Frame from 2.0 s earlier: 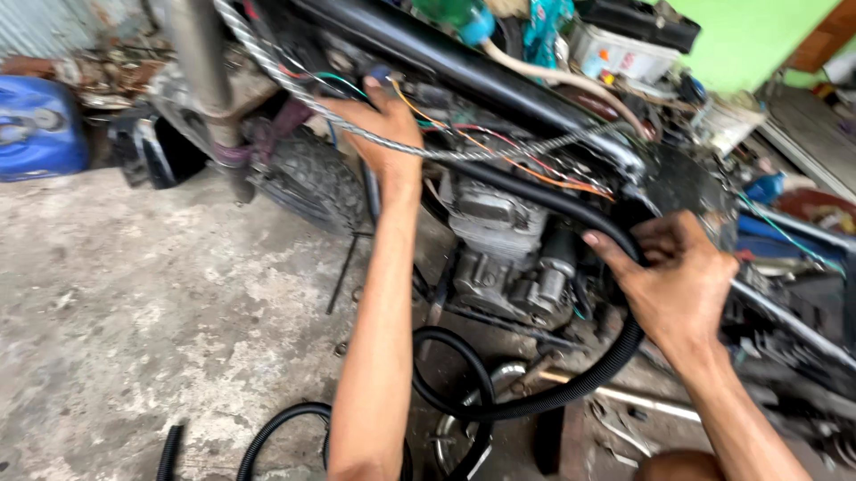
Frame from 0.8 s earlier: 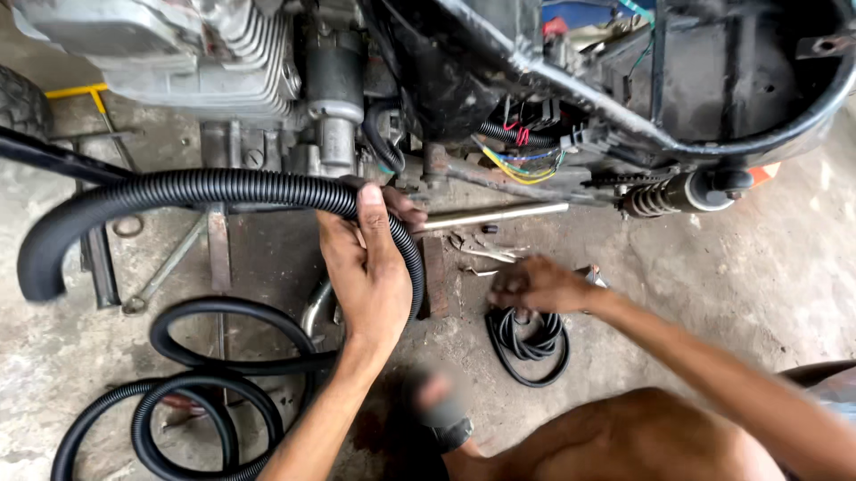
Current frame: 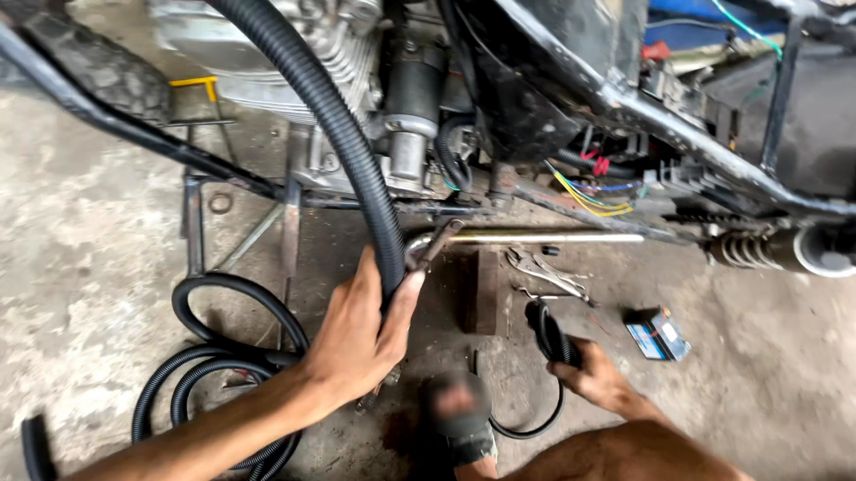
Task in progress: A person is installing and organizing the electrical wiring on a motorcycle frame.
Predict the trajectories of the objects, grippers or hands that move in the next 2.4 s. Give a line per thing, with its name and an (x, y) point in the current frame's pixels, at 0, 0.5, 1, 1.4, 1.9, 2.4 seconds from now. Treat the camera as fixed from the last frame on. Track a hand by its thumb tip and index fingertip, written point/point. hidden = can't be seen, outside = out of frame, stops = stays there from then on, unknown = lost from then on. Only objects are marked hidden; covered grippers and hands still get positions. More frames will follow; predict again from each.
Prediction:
thick black corrugated tube: (381, 281) (152, 412) outside outside stops
coil of thin black corrugated tube: (548, 347) hidden hidden hidden (301, 338) (373, 361)
left hand: (413, 282)/(409, 266) (290, 350)/(270, 339) (223, 445)/(189, 411) (171, 381)/(239, 324) outside outside
right hand: (553, 367)/(559, 364) (548, 299)/(528, 299) (377, 290)/(352, 294) (379, 329)/(351, 331) unknown

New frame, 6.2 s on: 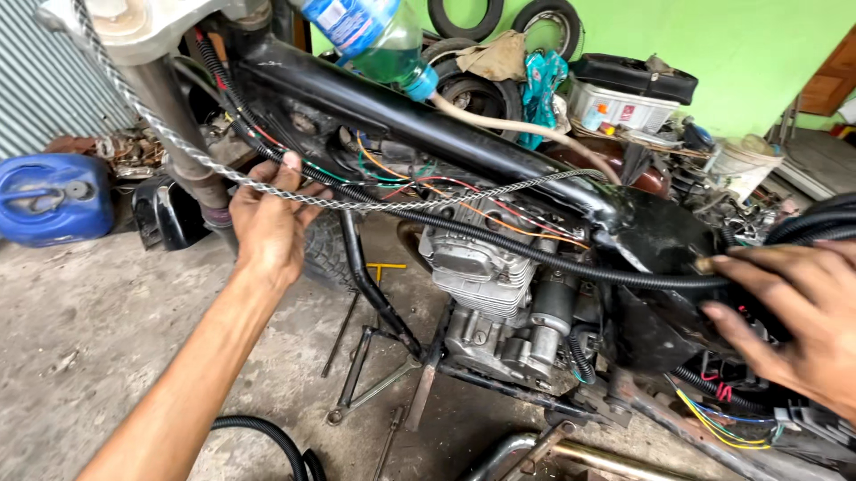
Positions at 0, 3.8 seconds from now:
coil of thin black corrugated tube: (809, 240) (543, 244)
left hand: (293, 158)/(285, 173) (257, 121)/(266, 130)

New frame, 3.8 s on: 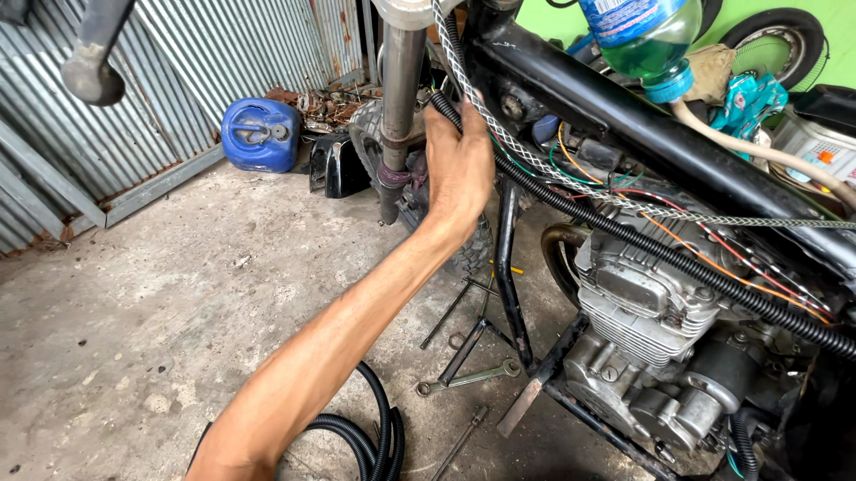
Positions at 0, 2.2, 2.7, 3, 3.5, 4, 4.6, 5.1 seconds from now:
coil of thin black corrugated tube: (749, 301) (829, 348) outside outside outside outside outside outside
left hand: (464, 97)/(463, 108) (458, 115)/(486, 130) (447, 113)/(487, 124) (452, 110)/(480, 109) (458, 111)/(485, 111) (541, 309)/(541, 331) outside outside

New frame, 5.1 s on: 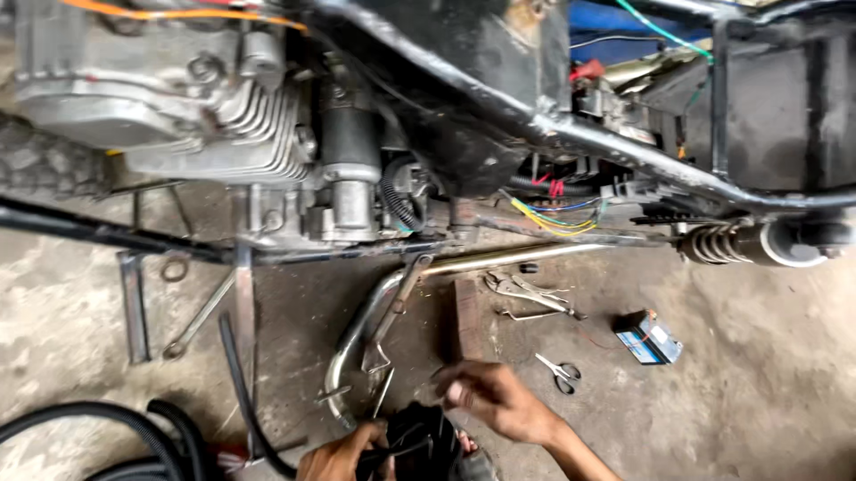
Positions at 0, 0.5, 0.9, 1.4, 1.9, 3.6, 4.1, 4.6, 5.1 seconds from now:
coil of thin black corrugated tube: (421, 441) (430, 418) (411, 376) (407, 368) (402, 366) (499, 426) (499, 426) hidden hidden
black-handled scissors: (559, 373) (565, 375) (531, 386) (387, 413) (381, 408) hidden hidden hidden hidden
short length of thin black corrugated tube: hidden hidden hidden hidden hidden (446, 361) (517, 243) (393, 150) hidden
left hand: (391, 455)/(383, 432) (358, 392)/(362, 404) (364, 379)/(366, 391) (374, 392)/(371, 392) (367, 389)/(364, 386) (504, 311)/(449, 252) (580, 160)/(544, 148) (487, 119)/(465, 91) unknown
right hand: (457, 390)/(438, 385) (568, 388)/(574, 376) (534, 395)/(523, 384) (398, 428)/(382, 435) (385, 423)/(385, 434) (503, 313)/(489, 295) (499, 201)/(452, 215) (452, 137)/(437, 156) unknown

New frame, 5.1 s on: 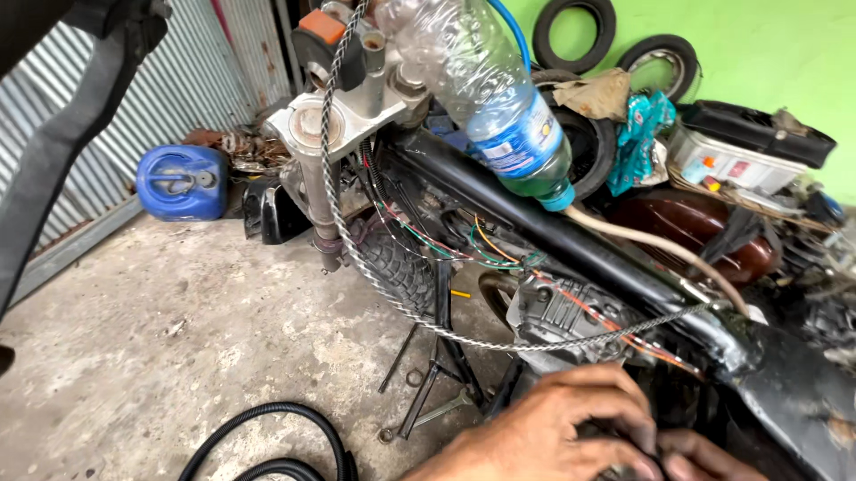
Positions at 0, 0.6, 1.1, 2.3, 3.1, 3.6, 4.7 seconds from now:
short length of thin black corrugated tube: (622, 441) (437, 364) (337, 328) (360, 325) (370, 344) (359, 323) (357, 307)
bundle of colored wires: (522, 267) (522, 267) (422, 227) (422, 219) (428, 225) stops
left hand: (648, 461)/(646, 444) (421, 303)/(416, 296) (397, 249)/(392, 237) (412, 242)/(405, 229) (421, 242)/(413, 229) (417, 242)/(397, 226) (422, 238)/(410, 234)

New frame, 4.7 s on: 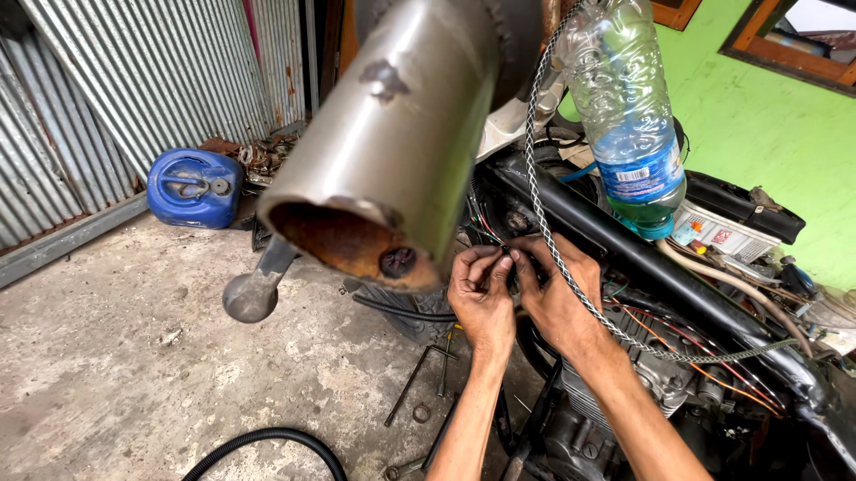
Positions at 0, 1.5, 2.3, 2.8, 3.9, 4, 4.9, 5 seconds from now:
short length of thin black corrugated tube: (441, 318) (509, 315) (422, 336) (407, 405) (450, 342) (460, 343) (428, 378) (427, 396)
bundle of colored wires: (500, 244) (535, 262) (537, 264) (539, 267) (550, 278) (553, 277) (541, 273) (542, 275)
left hand: (507, 257)/(497, 251) (499, 239)/(498, 244) (505, 238)/(507, 248) (504, 255)/(490, 269) (505, 266)/(506, 262) (504, 263)/(504, 261) (492, 255)/(505, 251) (503, 258)/(513, 247)
right hand: (517, 254)/(511, 246) (518, 306)/(542, 275) (517, 249)/(514, 246) (518, 268)/(515, 267) (502, 266)/(506, 254) (509, 266)/(507, 251) (483, 264)/(497, 277) (487, 267)/(499, 280)

